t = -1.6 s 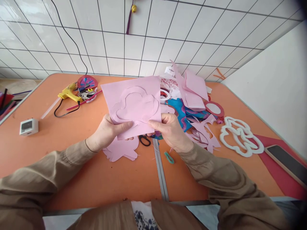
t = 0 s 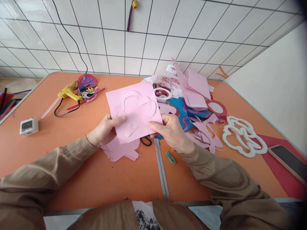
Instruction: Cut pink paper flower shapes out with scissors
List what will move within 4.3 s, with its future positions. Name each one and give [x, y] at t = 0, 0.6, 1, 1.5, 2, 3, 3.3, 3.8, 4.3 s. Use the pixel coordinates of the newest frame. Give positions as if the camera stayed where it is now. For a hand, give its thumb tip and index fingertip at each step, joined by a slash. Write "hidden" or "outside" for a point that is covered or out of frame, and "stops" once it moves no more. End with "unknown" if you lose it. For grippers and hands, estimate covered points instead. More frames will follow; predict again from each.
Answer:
left hand: [129, 115]/[132, 117] [127, 113]/[129, 114] [126, 114]/[133, 115] [136, 124]/[136, 117] [135, 125]/[137, 118] [133, 123]/[135, 121] [127, 114]/[129, 119] stops

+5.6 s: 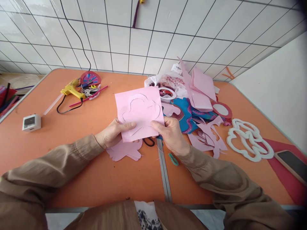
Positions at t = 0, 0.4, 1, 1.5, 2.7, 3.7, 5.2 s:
pink paper sheet with flower template: [140, 113] [152, 101] [142, 111] [156, 98] [149, 103] stops
left hand: [139, 124]/[140, 126] [120, 97]/[133, 116] [131, 109]/[135, 120] [125, 111]/[123, 116] [114, 93]/[131, 119] [126, 133]/[125, 128] unknown
right hand: [149, 122]/[155, 132] [159, 112]/[162, 123] [150, 120]/[155, 130] [161, 110]/[164, 117] [155, 115]/[161, 123] stops

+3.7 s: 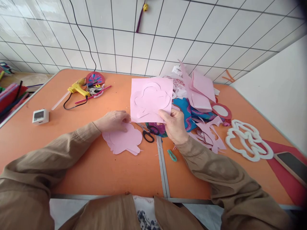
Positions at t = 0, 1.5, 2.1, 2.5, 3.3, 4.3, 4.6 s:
stack of pink flower cutouts: [123, 139] hidden hidden [118, 133] [119, 136] stops

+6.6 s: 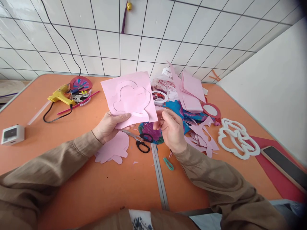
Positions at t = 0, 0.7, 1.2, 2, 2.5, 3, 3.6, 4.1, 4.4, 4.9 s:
pink paper sheet with flower template: [130, 100] [119, 92] [106, 79] [109, 82] [118, 86] [123, 92] [123, 93] [99, 70] [118, 85] [131, 97]
black-handled scissors: [139, 139] [138, 142] [145, 138] [154, 129] [152, 126] [152, 122] [151, 121] [149, 133] [143, 141] [143, 142]
left hand: [133, 115]/[133, 117] [126, 106]/[126, 105] [116, 96]/[113, 95] [119, 100]/[118, 97] [124, 105]/[125, 107] [128, 110]/[129, 109] [129, 110]/[130, 110] [113, 92]/[111, 89] [124, 102]/[124, 102] [132, 113]/[132, 113]
right hand: [160, 111]/[155, 116] [148, 143]/[141, 140] [155, 143]/[138, 136] [159, 142]/[150, 135] [154, 135]/[145, 131] [153, 131]/[145, 126] [152, 130]/[144, 125] [140, 144]/[140, 130] [147, 147]/[146, 140] [150, 148]/[144, 140]

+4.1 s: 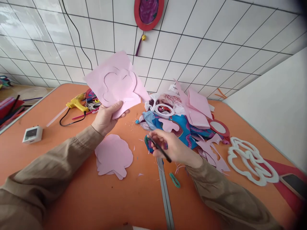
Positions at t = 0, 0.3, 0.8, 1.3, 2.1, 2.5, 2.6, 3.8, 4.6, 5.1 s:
pink paper sheet with flower template: [118, 85] [132, 98] [142, 109] [143, 109] [149, 120] [151, 124] [151, 125] [154, 123] stops
black-handled scissors: [156, 144] [148, 152] [149, 154] [147, 153] [150, 153] stops
left hand: [127, 104]/[124, 101] [136, 113]/[135, 113] [143, 124]/[142, 123] [143, 123]/[144, 124] [148, 133]/[148, 134] [150, 136]/[149, 137] [151, 137]/[149, 138] [143, 121]/[133, 129] [136, 123]/[137, 127] [144, 126]/[135, 133]
right hand: [148, 155]/[148, 140] [153, 159]/[152, 152] [156, 160]/[150, 152] [157, 159]/[145, 152] [176, 119]/[168, 132] [162, 125]/[165, 132] [160, 126]/[165, 134] [164, 125]/[171, 135] [164, 125]/[168, 134] [165, 125]/[173, 136]

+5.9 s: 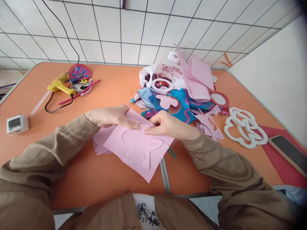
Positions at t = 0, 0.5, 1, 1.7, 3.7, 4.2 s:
pink paper sheet with flower template: [140, 144] [141, 146] [141, 144] [142, 147] [134, 128] [133, 127]
left hand: [144, 130]/[140, 129] [146, 129]/[139, 132] [145, 128]/[140, 129] [147, 128]/[137, 129] [137, 113]/[125, 115] unknown
right hand: [144, 131]/[159, 133] [146, 131]/[163, 130] [146, 131]/[164, 128] [145, 131]/[164, 129] [147, 126]/[143, 117] [147, 121]/[146, 120]

